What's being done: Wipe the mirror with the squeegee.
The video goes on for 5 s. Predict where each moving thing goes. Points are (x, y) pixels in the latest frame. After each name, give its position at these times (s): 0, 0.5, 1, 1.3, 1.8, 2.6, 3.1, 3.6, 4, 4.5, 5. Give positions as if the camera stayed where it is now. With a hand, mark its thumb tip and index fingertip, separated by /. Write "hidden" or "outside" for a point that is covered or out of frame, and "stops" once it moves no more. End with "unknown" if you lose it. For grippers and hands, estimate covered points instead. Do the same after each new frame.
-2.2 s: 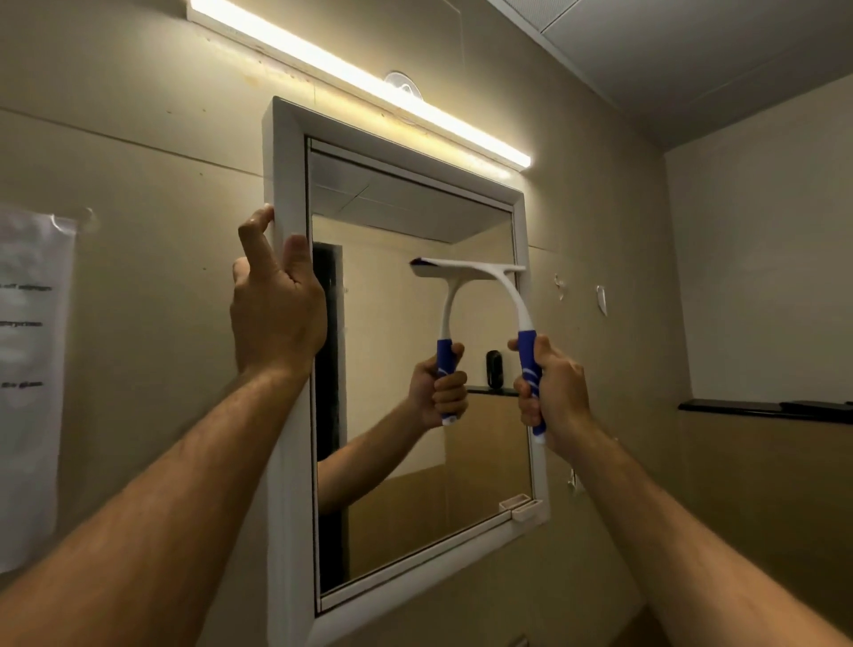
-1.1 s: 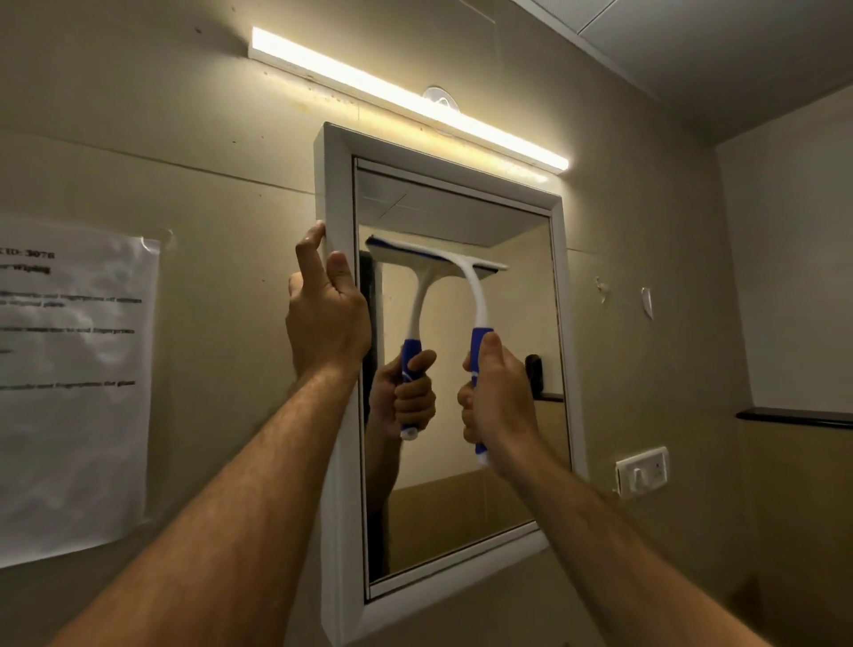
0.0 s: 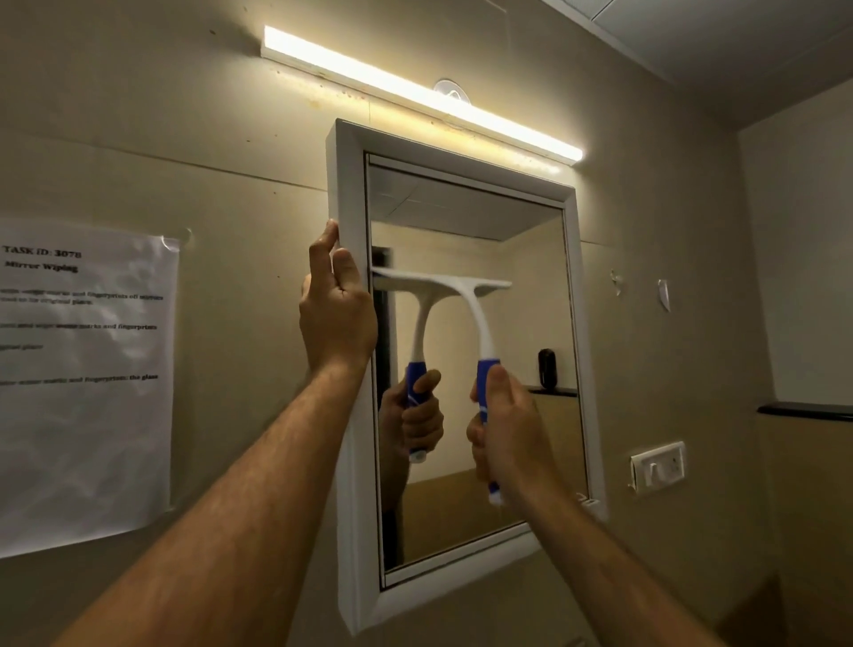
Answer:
white squeegee with blue handle: (486, 350) (492, 353) (486, 365) (493, 364) (503, 329) (475, 296) (489, 381) (491, 432) (512, 563) (514, 579) (510, 536)
left hand: (338, 250)/(331, 220) (338, 270)/(330, 237) (337, 274)/(330, 240) (335, 273)/(328, 240) (339, 269)/(325, 240) (344, 270)/(324, 239) (340, 306)/(329, 270) (341, 380)/(331, 342) (342, 379)/(332, 341) (339, 381)/(328, 344) (337, 380)/(325, 344)
right hand: (496, 364)/(469, 390) (502, 368)/(471, 386) (494, 378)/(465, 400) (503, 376)/(476, 402) (511, 338)/(482, 366) (484, 302)/(458, 330) (498, 394)/(471, 419) (500, 446)/(469, 471) (522, 582)/(491, 610) (523, 599)/(496, 626) (521, 554)/(495, 573)

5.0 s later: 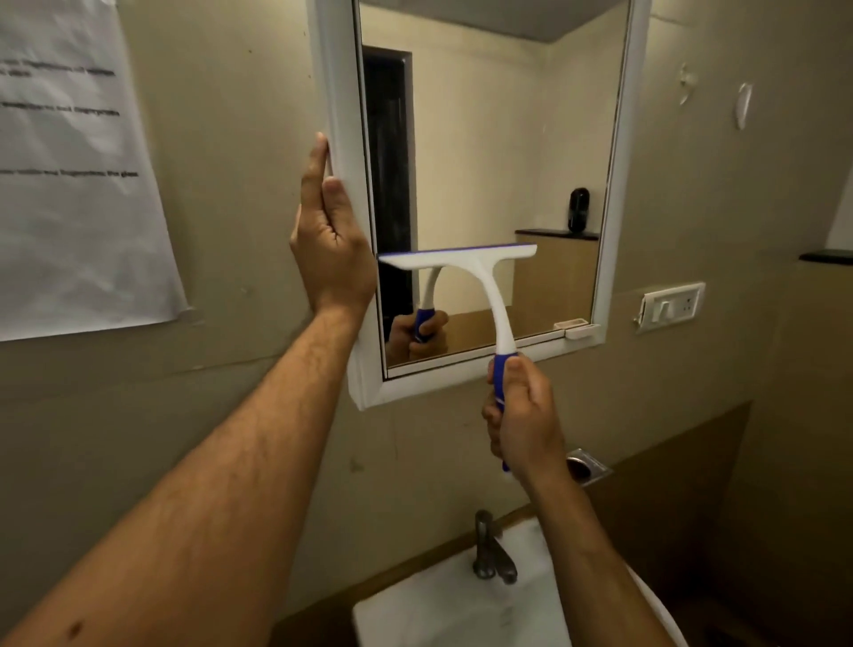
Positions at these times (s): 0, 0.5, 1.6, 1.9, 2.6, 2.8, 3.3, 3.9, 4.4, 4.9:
white squeegee with blue handle: (504, 341) (516, 307) (515, 335) (511, 401) (528, 372) (512, 379) (521, 376) (548, 378) (582, 306) (599, 280)
left hand: (327, 178)/(312, 137) (331, 181)/(315, 139) (341, 189)/(317, 151) (337, 191)/(314, 149) (341, 192)/(320, 148) (341, 193)/(319, 149) (339, 198)/(317, 159) (339, 203)/(320, 164) (340, 210)/(323, 174) (324, 138)/(309, 109)
right hand: (512, 356)/(486, 370) (523, 321)/(497, 338) (524, 346)/(491, 363) (516, 407)/(489, 427) (530, 381)/(505, 404) (518, 389)/(494, 412) (529, 385)/(503, 408) (555, 383)/(533, 407) (594, 306)/(564, 329) (608, 285)/(583, 313)

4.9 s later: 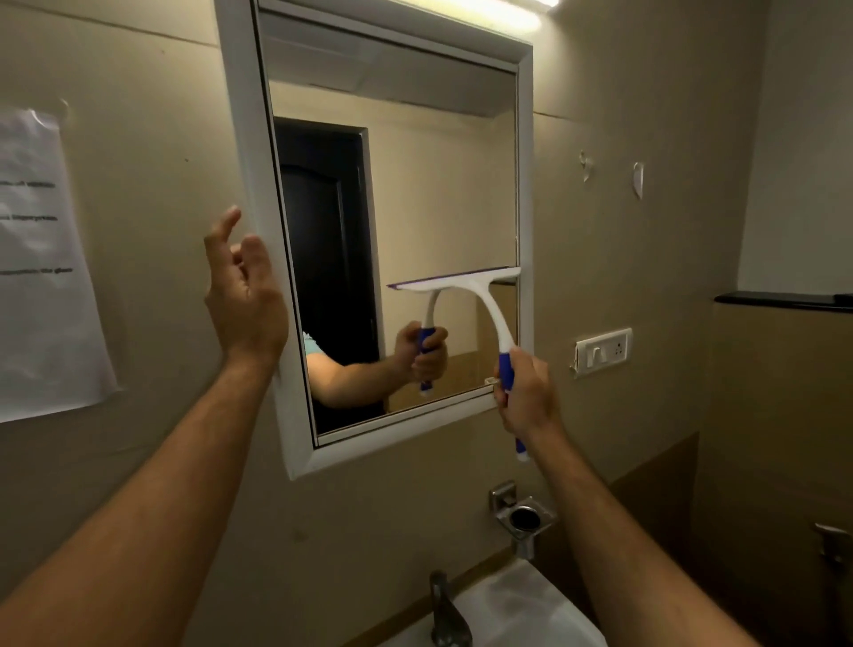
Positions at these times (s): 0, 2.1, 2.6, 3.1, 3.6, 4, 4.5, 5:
white squeegee with blue handle: (505, 344) (487, 140) (493, 148) (504, 198) (518, 249) (518, 300) (515, 366) (514, 424)
left hand: (243, 239)/(232, 214) (249, 144)/(224, 100) (252, 147)/(227, 104) (248, 152)/(247, 174) (252, 167)/(249, 179) (249, 171)/(251, 182) (252, 173)/(249, 179) (253, 177)/(252, 185)
right hand: (513, 348)/(494, 374) (496, 144)/(470, 170) (505, 152)/(477, 179) (514, 198)/(489, 225) (526, 250)/(505, 274) (523, 301)/(505, 321) (519, 366)/(501, 384) (517, 424)/(503, 449)

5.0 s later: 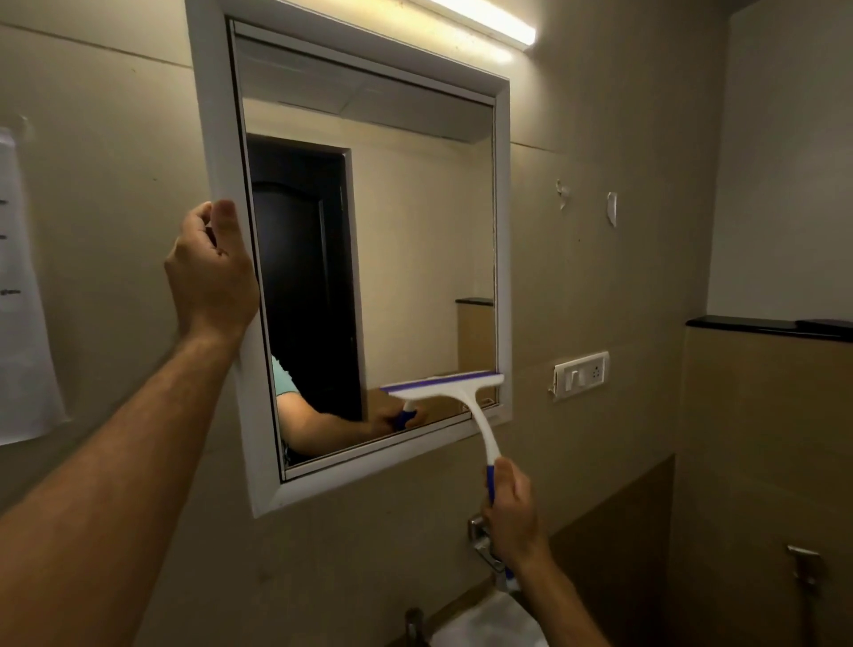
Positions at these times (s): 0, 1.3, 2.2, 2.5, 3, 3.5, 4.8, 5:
white squeegee with blue handle: (492, 454) (483, 468) (401, 488) (394, 415) (389, 370) (384, 380) (353, 191) (351, 300)
left hand: (221, 200)/(222, 207) (219, 239)/(233, 253) (210, 247)/(233, 263) (208, 247)/(235, 261) (207, 248)/(237, 258) (206, 244)/(231, 260) (195, 199)/(239, 216) (188, 198)/(234, 220)
right hand: (495, 454)/(480, 481) (487, 470)/(469, 495) (404, 498)/(392, 525) (396, 426)/(381, 450) (392, 378)/(370, 401) (386, 389)/(368, 412) (363, 188)/(338, 217) (357, 305)/(338, 331)

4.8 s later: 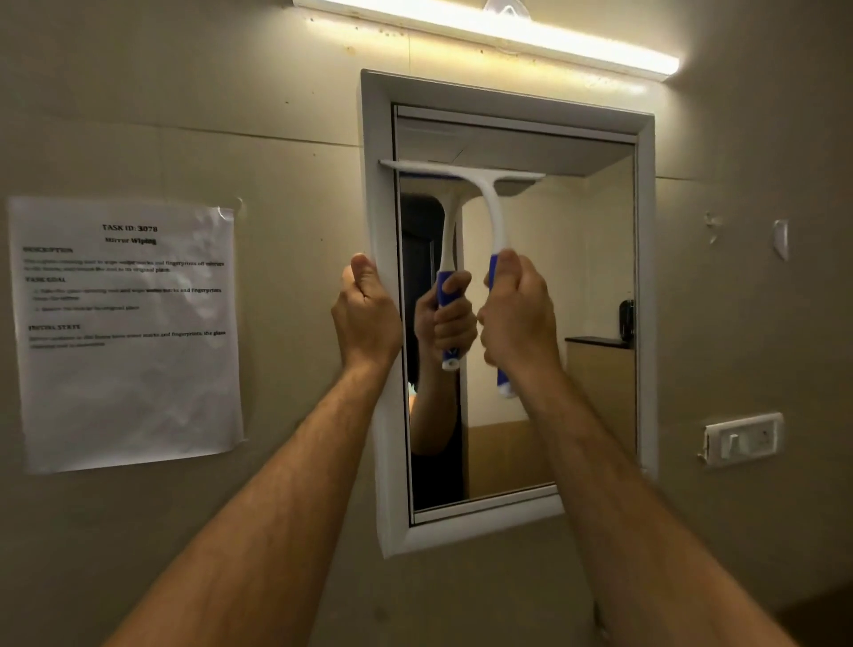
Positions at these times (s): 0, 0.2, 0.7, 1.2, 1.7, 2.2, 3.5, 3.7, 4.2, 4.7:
white squeegee with blue handle: (500, 245) (492, 351) (510, 310) (525, 392) (517, 431) (509, 379) (522, 485) (532, 577) (527, 578) (538, 574)
left hand: (357, 257)/(388, 269) (352, 257)/(382, 273) (346, 251)/(363, 279) (347, 257)/(361, 259) (350, 276)/(359, 271) (362, 292)/(387, 306) (356, 294)/(393, 303) (358, 335)/(369, 328) (361, 367)/(363, 356) (366, 383)/(378, 381)
right hand: (510, 243)/(484, 271) (498, 357)/(479, 383) (517, 314)/(492, 334) (529, 400)/(505, 423) (520, 442)/(498, 459) (512, 391)/(489, 407) (520, 503)/(500, 520) (539, 600)/(520, 616) (528, 596)/(517, 633) (541, 597)/(528, 626)

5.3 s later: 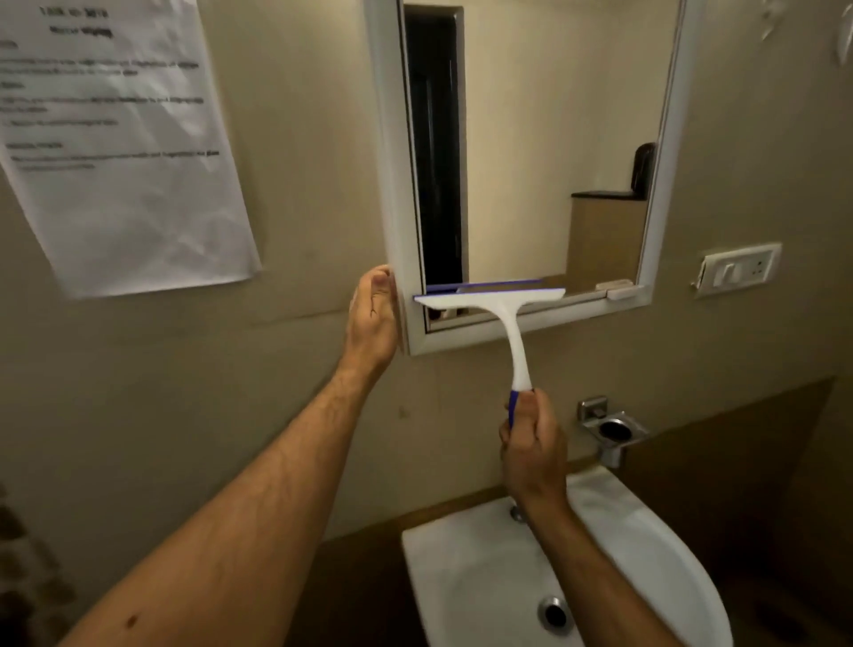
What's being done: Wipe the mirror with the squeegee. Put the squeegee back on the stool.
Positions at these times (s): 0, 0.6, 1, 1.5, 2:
white squeegee with blue handle: (521, 380) outside outside outside outside
left hand: (378, 271)/(391, 269) outside outside outside outside
right hand: (522, 394)/(506, 414) outside outside outside outside

